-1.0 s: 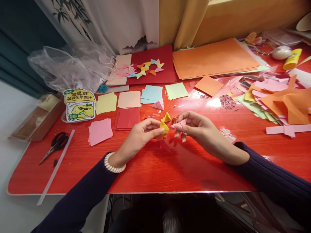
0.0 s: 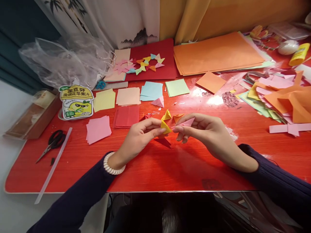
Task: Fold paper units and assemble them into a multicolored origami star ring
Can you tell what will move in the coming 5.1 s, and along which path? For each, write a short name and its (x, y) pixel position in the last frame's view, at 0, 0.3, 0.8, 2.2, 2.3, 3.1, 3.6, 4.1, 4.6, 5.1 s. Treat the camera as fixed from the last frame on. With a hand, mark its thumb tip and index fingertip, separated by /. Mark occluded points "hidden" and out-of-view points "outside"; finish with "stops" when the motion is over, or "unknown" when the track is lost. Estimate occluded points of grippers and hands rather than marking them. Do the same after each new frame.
partly assembled multicolored origami ring: (164, 135) (165, 135) (166, 136) (166, 137) (164, 138) (162, 142) (157, 141) (156, 138) (157, 153) (165, 148)
pink folded paper unit: (185, 124) (187, 128) (191, 129) (185, 128) (181, 125) (174, 128) (168, 127) (161, 122) (163, 135) (167, 129)
red folded paper unit: (146, 117) (146, 117) (146, 117) (146, 117) (146, 117) (146, 117) (146, 117) (146, 117) (145, 117) (181, 115)
left hand: (166, 131)/(167, 128) (168, 133)/(169, 131) (167, 133)/(170, 131) (168, 134)/(170, 132) (167, 132)/(168, 131) (167, 132)/(165, 141) (166, 131)/(164, 133) (161, 126)/(161, 127) (166, 140)/(162, 140) (170, 134)/(169, 129)
right hand: (178, 130)/(178, 129) (179, 135)/(177, 131) (180, 136)/(179, 132) (176, 132)/(176, 132) (177, 128)/(175, 131) (169, 132)/(174, 139) (176, 126)/(174, 127) (182, 123)/(177, 120) (150, 117)/(145, 120) (184, 111)/(183, 115)

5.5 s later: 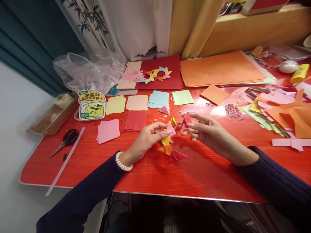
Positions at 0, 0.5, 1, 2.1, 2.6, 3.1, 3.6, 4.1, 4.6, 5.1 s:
partly assembled multicolored origami ring: (168, 148) (167, 151) (167, 152) (166, 152) (167, 152) (168, 150) (172, 144) stops
pink folded paper unit: (171, 129) (172, 133) (171, 134) (171, 134) (171, 134) (172, 133) (173, 134) (173, 135) (172, 135) (172, 138)
red folded paper unit: (186, 121) (191, 120) (183, 128) (179, 128) (184, 125) (186, 129) (191, 130) (192, 130) (193, 135) (191, 138)
left hand: (172, 131)/(172, 131) (174, 136)/(174, 134) (175, 137)/(174, 136) (174, 137)/(174, 136) (173, 136)/(173, 136) (174, 136)/(173, 135) (174, 138)/(173, 136) (174, 139)/(174, 136) (172, 139)/(173, 136) (170, 142)/(174, 137)
right hand: (189, 124)/(187, 119) (186, 125)/(177, 120) (190, 118)/(177, 122) (184, 128)/(184, 127) (187, 127)/(180, 123) (188, 129)/(185, 118) (189, 137)/(190, 133) (189, 136)/(193, 132) (187, 143)/(191, 135) (188, 144)/(192, 142)

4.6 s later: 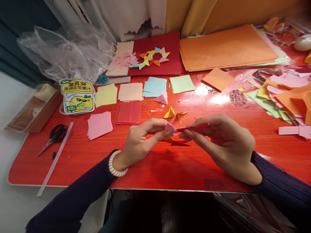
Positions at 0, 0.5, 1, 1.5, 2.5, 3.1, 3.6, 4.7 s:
partly assembled multicolored origami ring: (169, 138) (171, 138) (169, 142) (166, 143) (161, 143) (158, 139) (157, 141) (175, 139)
pink folded paper unit: (170, 128) (170, 131) (172, 130) (169, 126) (162, 126) (155, 122) (155, 124) (170, 136)
red folded paper unit: (195, 127) (194, 132) (190, 126) (182, 123) (174, 123) (165, 120) (165, 121) (171, 127)
orange folded paper unit: (182, 116) (182, 116) (182, 116) (182, 116) (182, 116) (180, 118) (185, 119) (193, 124)
left hand: (170, 133)/(171, 129) (168, 136)/(173, 130) (169, 136)/(173, 131) (172, 130)/(174, 128) (171, 127)/(169, 127) (165, 122)/(162, 116) (166, 123)/(165, 119) (172, 132)/(171, 127)
right hand: (188, 136)/(193, 128) (189, 138)/(194, 136) (183, 135)/(193, 133) (176, 127)/(190, 140) (178, 125)/(182, 134) (182, 120)/(177, 115) (182, 123)/(183, 118) (188, 128)/(184, 128)

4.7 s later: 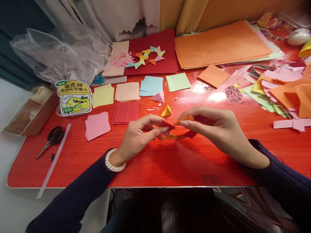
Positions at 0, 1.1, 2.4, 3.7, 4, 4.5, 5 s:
partly assembled multicolored origami ring: (171, 137) (171, 138) (172, 132) (172, 132) (172, 132) (172, 137) (163, 148)
pink folded paper unit: (166, 133) (165, 134) hidden hidden hidden hidden (160, 140)
orange folded paper unit: (185, 120) (187, 114) (186, 119) (188, 122) (187, 126) (184, 126) (176, 122)
left hand: (168, 130)/(167, 125) (168, 129)/(167, 125) (166, 132)/(167, 126) (164, 134)/(168, 127) (163, 135)/(168, 127) (166, 135)/(169, 129) (165, 127)/(165, 126)
right hand: (183, 125)/(179, 125) (185, 121)/(180, 119) (184, 125)/(181, 127) (186, 126)/(183, 127) (185, 129)/(183, 129) (181, 131)/(180, 131) (175, 126)/(174, 131)

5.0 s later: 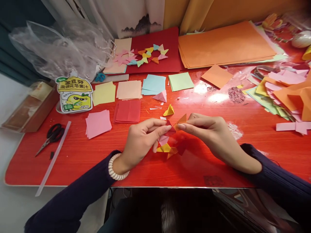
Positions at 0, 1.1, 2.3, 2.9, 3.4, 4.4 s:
partly assembled multicolored origami ring: (166, 148) (164, 144) (166, 146) (165, 148) (171, 142) (170, 152)
pink folded paper unit: (163, 140) (160, 136) (163, 138) (160, 141) (162, 138) (161, 148)
red folded paper unit: (168, 127) (166, 126) (167, 130) (166, 134) (160, 131) (162, 138)
orange folded paper unit: (181, 122) (175, 123) (175, 123) (173, 125) (166, 119) (168, 130)
yellow folded paper unit: (169, 111) (169, 111) (169, 111) (169, 111) (152, 109) (147, 109)
right hand: (180, 126)/(178, 131) (176, 124)/(185, 135) (174, 124)/(179, 135) (174, 125)/(173, 132) (170, 114)/(169, 108) (149, 110)/(149, 111)

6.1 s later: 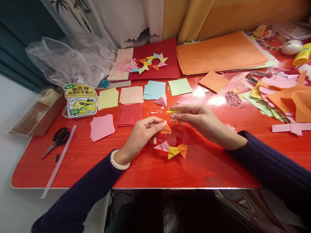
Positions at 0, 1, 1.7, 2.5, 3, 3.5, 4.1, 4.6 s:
partly assembled multicolored origami ring: (172, 150) (171, 151) (169, 148) (174, 140) stops
pink folded paper unit: (163, 147) (162, 148) (160, 145) (166, 140) stops
yellow folded paper unit: (171, 112) (174, 121) (176, 119) (182, 121) (183, 122) stops
right hand: (176, 116)/(170, 109) (176, 119)/(174, 123) (176, 118)/(173, 119) (179, 125)/(177, 123) (180, 127)/(178, 123) (182, 127)/(180, 124) (181, 128)/(179, 126) (180, 126)/(178, 123)

